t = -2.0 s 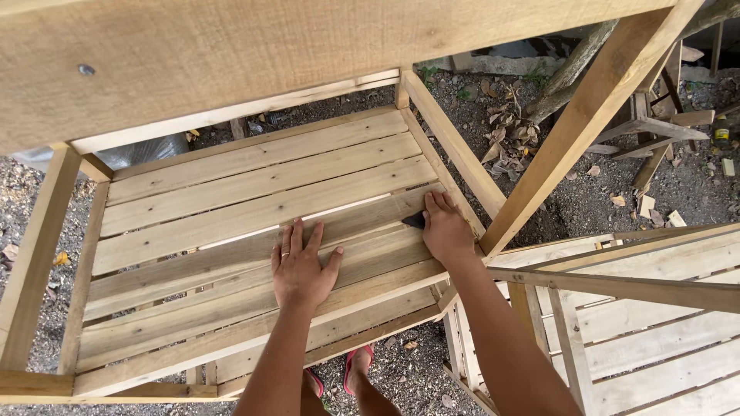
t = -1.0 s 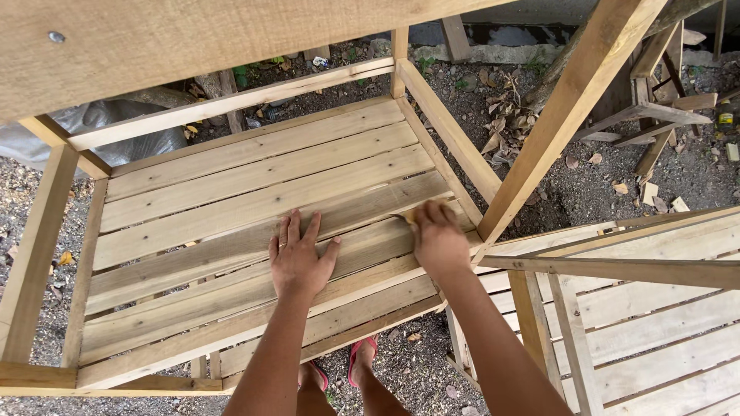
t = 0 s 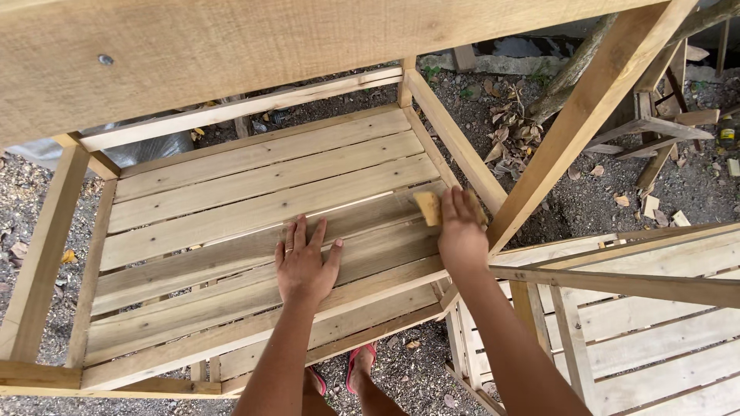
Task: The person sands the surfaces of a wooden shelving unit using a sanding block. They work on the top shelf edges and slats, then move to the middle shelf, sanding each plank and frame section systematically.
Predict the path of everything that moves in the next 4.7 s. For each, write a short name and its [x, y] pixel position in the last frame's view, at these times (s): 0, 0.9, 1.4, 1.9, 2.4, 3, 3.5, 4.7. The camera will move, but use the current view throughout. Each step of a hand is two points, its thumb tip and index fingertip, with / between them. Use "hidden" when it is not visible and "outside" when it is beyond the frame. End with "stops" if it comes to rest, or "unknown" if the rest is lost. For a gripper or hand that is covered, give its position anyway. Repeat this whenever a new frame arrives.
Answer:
folded sandpaper, black with tan backing: [442, 208] [342, 227] [344, 227] [368, 203] [364, 179] [295, 236] [173, 250] [249, 196]
left hand: [338, 240]/[321, 218] [325, 234]/[299, 207] [325, 234]/[298, 207] [323, 234]/[291, 207] [328, 234]/[292, 207] [263, 253]/[197, 241] [177, 245]/[175, 257] [260, 215]/[259, 199]
right hand: [448, 233]/[442, 204] [340, 255]/[333, 225] [335, 257]/[330, 233] [360, 234]/[349, 211] [358, 194]/[340, 182] [296, 231]/[296, 243] [363, 198]/[363, 185] [364, 198]/[365, 180]

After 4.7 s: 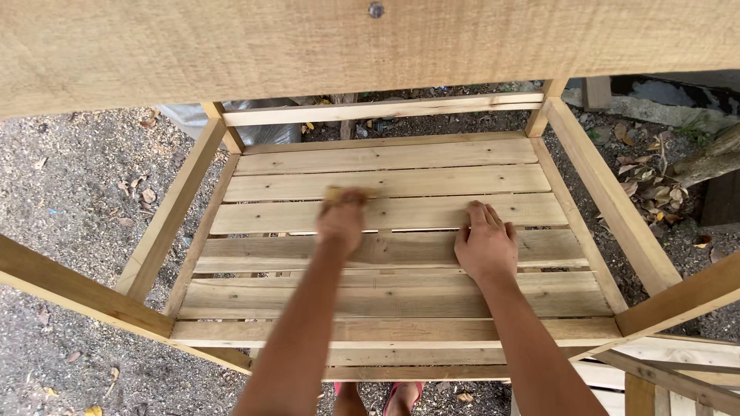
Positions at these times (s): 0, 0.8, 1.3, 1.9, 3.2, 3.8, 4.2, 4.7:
folded sandpaper, black with tan backing: [346, 195] [208, 234] [347, 242] [298, 242] [345, 191] [399, 195] [355, 192] [329, 188]
left hand: [351, 217]/[353, 200] [230, 235]/[226, 213] [352, 267]/[358, 238] [310, 252]/[305, 230] [355, 207]/[351, 196] [410, 207]/[405, 209] [349, 198]/[363, 190] [338, 195]/[348, 193]
right hand: [466, 227]/[470, 207] [471, 226]/[479, 203] [475, 222]/[480, 199] [476, 220]/[480, 198] [493, 230]/[496, 198] [480, 229]/[480, 203] [474, 228]/[477, 201] [474, 227]/[475, 203]

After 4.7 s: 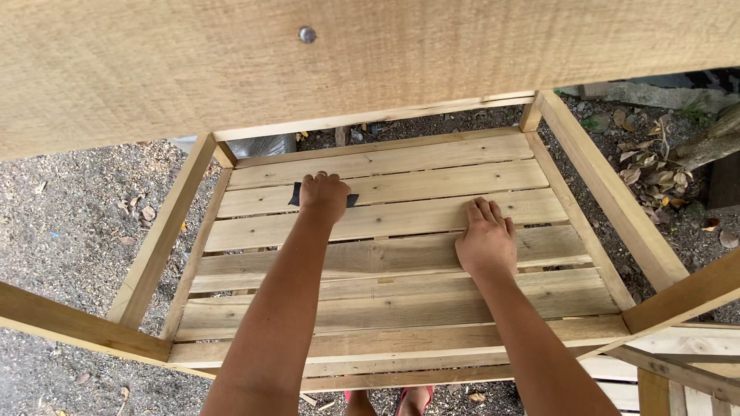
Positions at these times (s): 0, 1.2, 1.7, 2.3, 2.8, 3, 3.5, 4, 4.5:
folded sandpaper, black with tan backing: [324, 195] [364, 174] [347, 188] [363, 175] [336, 188] [326, 192] [253, 199] hidden hidden
left hand: [333, 202]/[343, 199] [369, 193]/[365, 192] [357, 206]/[361, 205] [370, 192]/[377, 191] [308, 179]/[330, 140] [340, 211]/[320, 200] [272, 203]/[269, 190] [393, 171]/[389, 159] [431, 205]/[428, 192]
right hand: [472, 227]/[472, 202] [469, 223]/[472, 200] [468, 224]/[472, 201] [468, 224]/[472, 201] [467, 223]/[472, 200] [466, 225]/[471, 200] [465, 222]/[477, 196] [477, 231]/[480, 230] [451, 233]/[469, 230]

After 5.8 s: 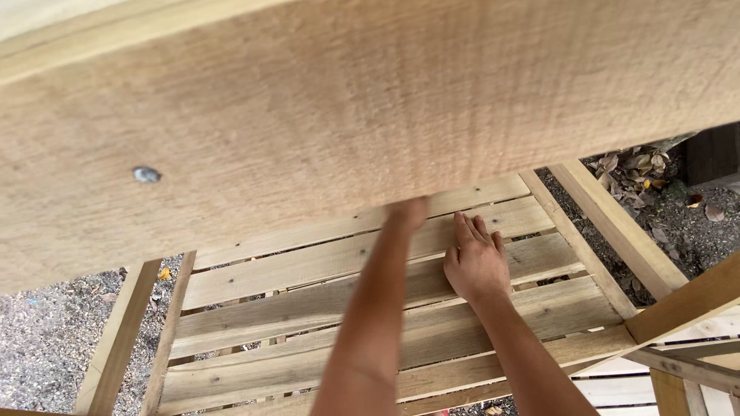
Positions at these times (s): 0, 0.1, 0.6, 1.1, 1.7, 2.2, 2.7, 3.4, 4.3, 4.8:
folded sandpaper, black with tan backing: hidden [459, 184] [251, 230] [298, 219] [444, 192] hidden hidden [489, 172] [409, 198] [461, 207]
left hand: [430, 188]/[424, 180] [459, 191]/[458, 181] [264, 247]/[263, 230] [298, 234]/[296, 222] [455, 204]/[456, 186] [238, 214]/[230, 203] [415, 159]/[421, 150] [498, 184]/[500, 174] [419, 210]/[420, 198] [471, 219]/[472, 204]
right hand: [459, 248]/[464, 214] [461, 244]/[468, 209] [453, 245]/[460, 210] [468, 244]/[474, 205] [460, 239]/[476, 203] [458, 237]/[474, 205] [520, 240]/[518, 217] [516, 238]/[532, 208] [528, 238]/[550, 199] [521, 238]/[543, 198]

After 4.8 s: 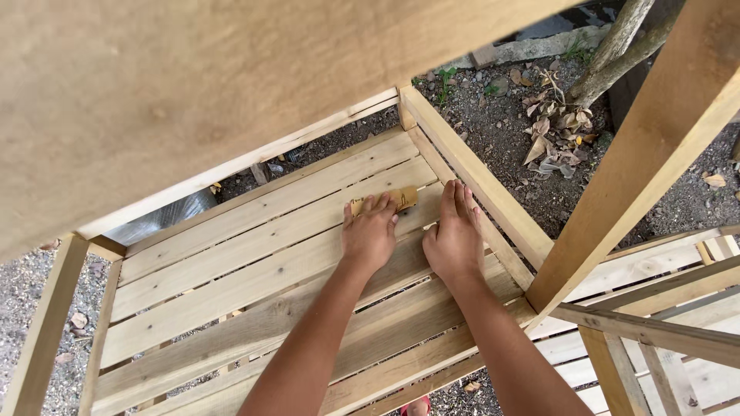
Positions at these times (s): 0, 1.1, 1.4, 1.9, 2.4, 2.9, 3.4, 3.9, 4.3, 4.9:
folded sandpaper, black with tan backing: [384, 202] [368, 184] [405, 236] [306, 278] [123, 388] [232, 314] [377, 330] [288, 375] [366, 342] [243, 391]
left hand: [394, 213]/[395, 197] [368, 203]/[372, 190] [412, 261]/[419, 240] [318, 313]/[319, 287] [147, 391]/[139, 370] [238, 324]/[233, 309] [390, 358]/[386, 329] [299, 406]/[298, 369] [336, 348]/[346, 335] [189, 383]/[197, 368]
right hand: [441, 224]/[454, 181] [454, 217]/[468, 180] [454, 214]/[468, 181] [458, 209]/[466, 170] [460, 201]/[463, 170] [357, 286]/[341, 251] [409, 279]/[396, 254] [409, 337]/[397, 306] [365, 329]/[366, 309] outside/[228, 400]

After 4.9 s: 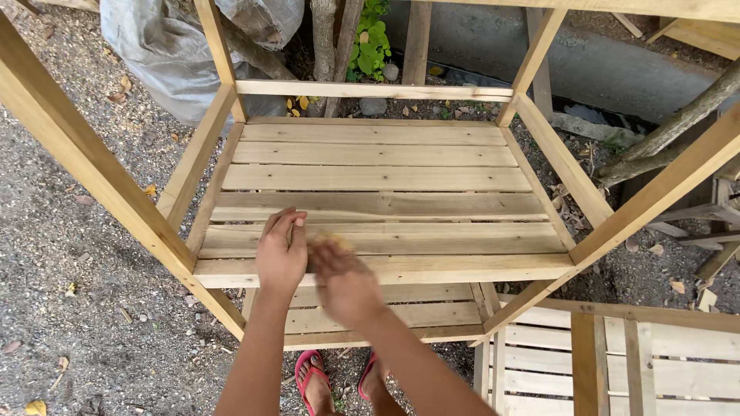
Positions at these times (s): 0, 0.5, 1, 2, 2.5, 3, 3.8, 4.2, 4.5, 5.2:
folded sandpaper, black with tan backing: [328, 247] [323, 244] [328, 259] [377, 256] [438, 271] [420, 255] [402, 241] [459, 239] [367, 255] outside
left hand: [298, 221]/[302, 215] [293, 212]/[289, 197] [299, 218]/[297, 205] [342, 243]/[333, 220] [378, 247]/[372, 220] [376, 246]/[372, 220] [307, 240]/[300, 220] [281, 230]/[277, 216] [317, 238]/[310, 219] [313, 53]/outside
right hand: [324, 273]/[315, 249] [315, 278]/[311, 253] [327, 286]/[322, 262] [368, 284]/[371, 256] [413, 279]/[420, 254] [397, 276]/[406, 251] [379, 251]/[393, 232] [441, 252]/[448, 224] [353, 279]/[351, 253] outside

